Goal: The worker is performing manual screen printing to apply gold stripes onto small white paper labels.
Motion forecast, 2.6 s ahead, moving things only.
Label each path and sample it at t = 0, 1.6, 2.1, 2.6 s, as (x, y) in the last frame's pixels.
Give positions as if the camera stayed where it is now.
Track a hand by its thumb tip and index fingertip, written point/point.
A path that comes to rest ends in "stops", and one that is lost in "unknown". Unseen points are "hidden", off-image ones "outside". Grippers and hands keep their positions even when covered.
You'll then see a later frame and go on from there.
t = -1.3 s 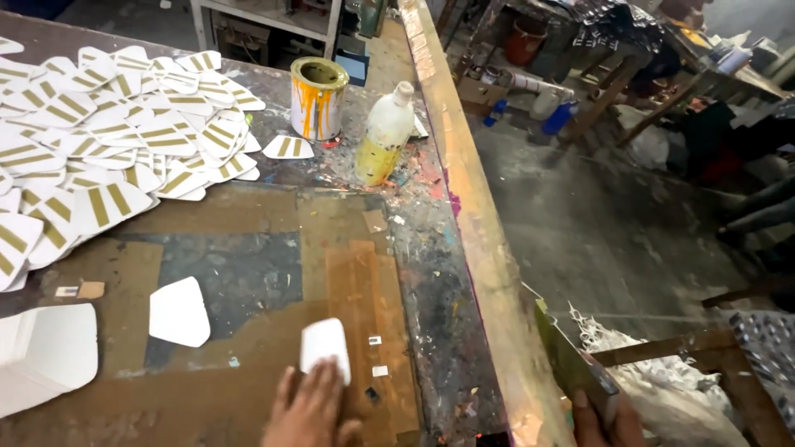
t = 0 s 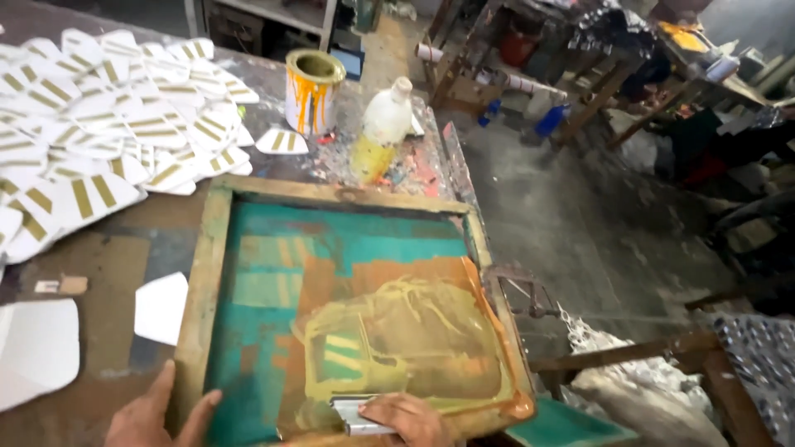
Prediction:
wooden screen printing frame with green mesh: (354, 317) hidden hidden (406, 279)
small metal squeegee: (363, 416) hidden hidden (483, 362)
white paper label: (163, 309) (176, 328) (340, 329) hidden
left hand: (215, 396)/(166, 363) (167, 285)/(160, 280) (384, 405)/(356, 340) (290, 407)/(277, 330)

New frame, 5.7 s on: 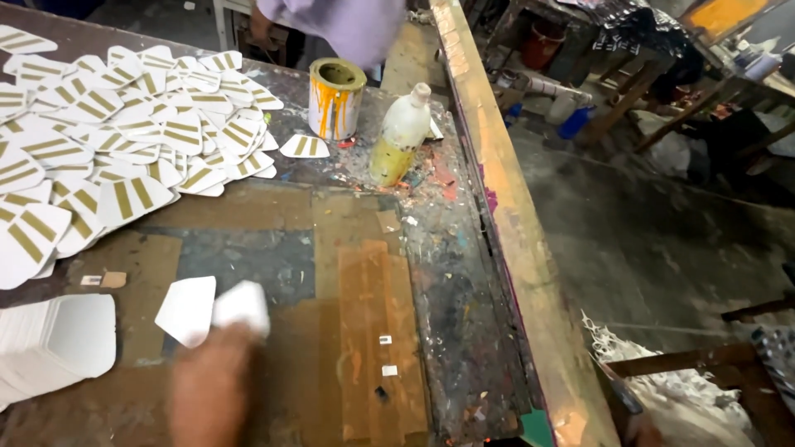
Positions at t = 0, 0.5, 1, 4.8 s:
wooden screen printing frame with green mesh: hidden hidden (436, 273) (507, 250)
small metal squeegee: hidden hidden (499, 363) (599, 383)
white paper label: (241, 310) (359, 330) hidden hidden
white paper label: (186, 310) (186, 310) (186, 310) (368, 344)
left hand: (239, 358)/(247, 332) (401, 404)/(379, 338) (297, 388)/(290, 321) (375, 395)/(382, 375)

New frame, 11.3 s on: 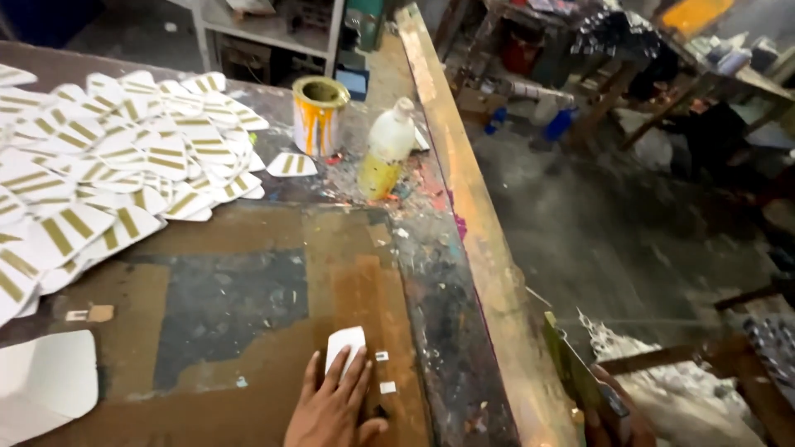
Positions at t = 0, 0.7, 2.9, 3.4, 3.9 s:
wooden screen printing frame with green mesh: hidden (371, 304) hidden hidden (423, 271)
small metal squeegee: hidden (411, 399) hidden hidden (490, 356)
white paper label: hidden hidden (254, 349) (350, 340) hidden
left hand: (385, 426)/(366, 364) (200, 384)/(197, 349) (308, 410)/(275, 368) (397, 406)/(372, 345) (300, 401)/(285, 334)

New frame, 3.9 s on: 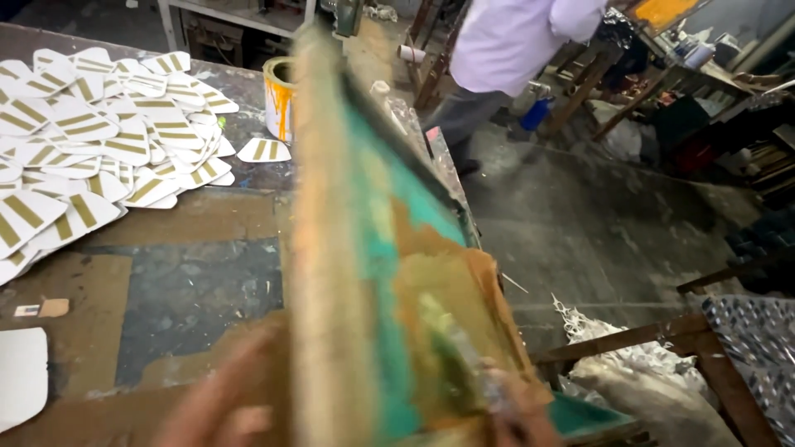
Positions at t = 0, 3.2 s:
wooden screen printing frame with green mesh: (397, 273) (451, 267)
small metal squeegee: (466, 358) (553, 367)
left hand: (267, 410)/(253, 340) (347, 429)/(350, 387)
right hand: outside/(464, 426) (549, 413)/(555, 378)

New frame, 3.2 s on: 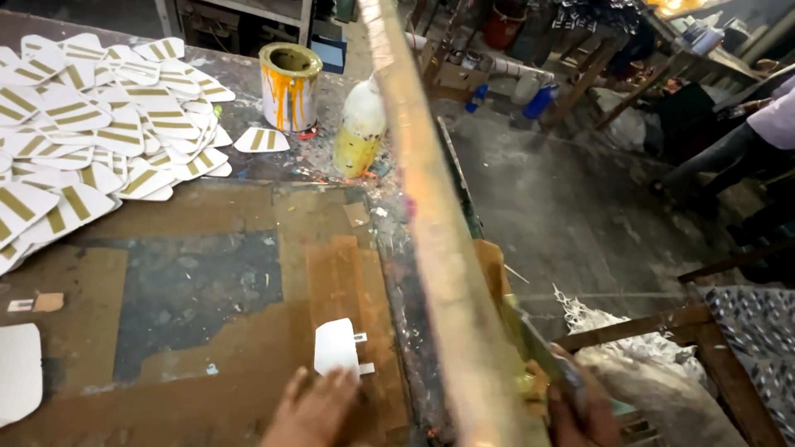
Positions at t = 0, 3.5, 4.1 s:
wooden screen printing frame with green mesh: (447, 255) (380, 265) (335, 307)
small metal squeegee: (549, 354) (451, 347) (320, 346)
left hand: (341, 417)/(343, 375) (229, 408)/(229, 324) (191, 398)/(147, 369)
right hand: (545, 399)/(551, 365) (458, 396)/(457, 367) (352, 379)/(325, 357)

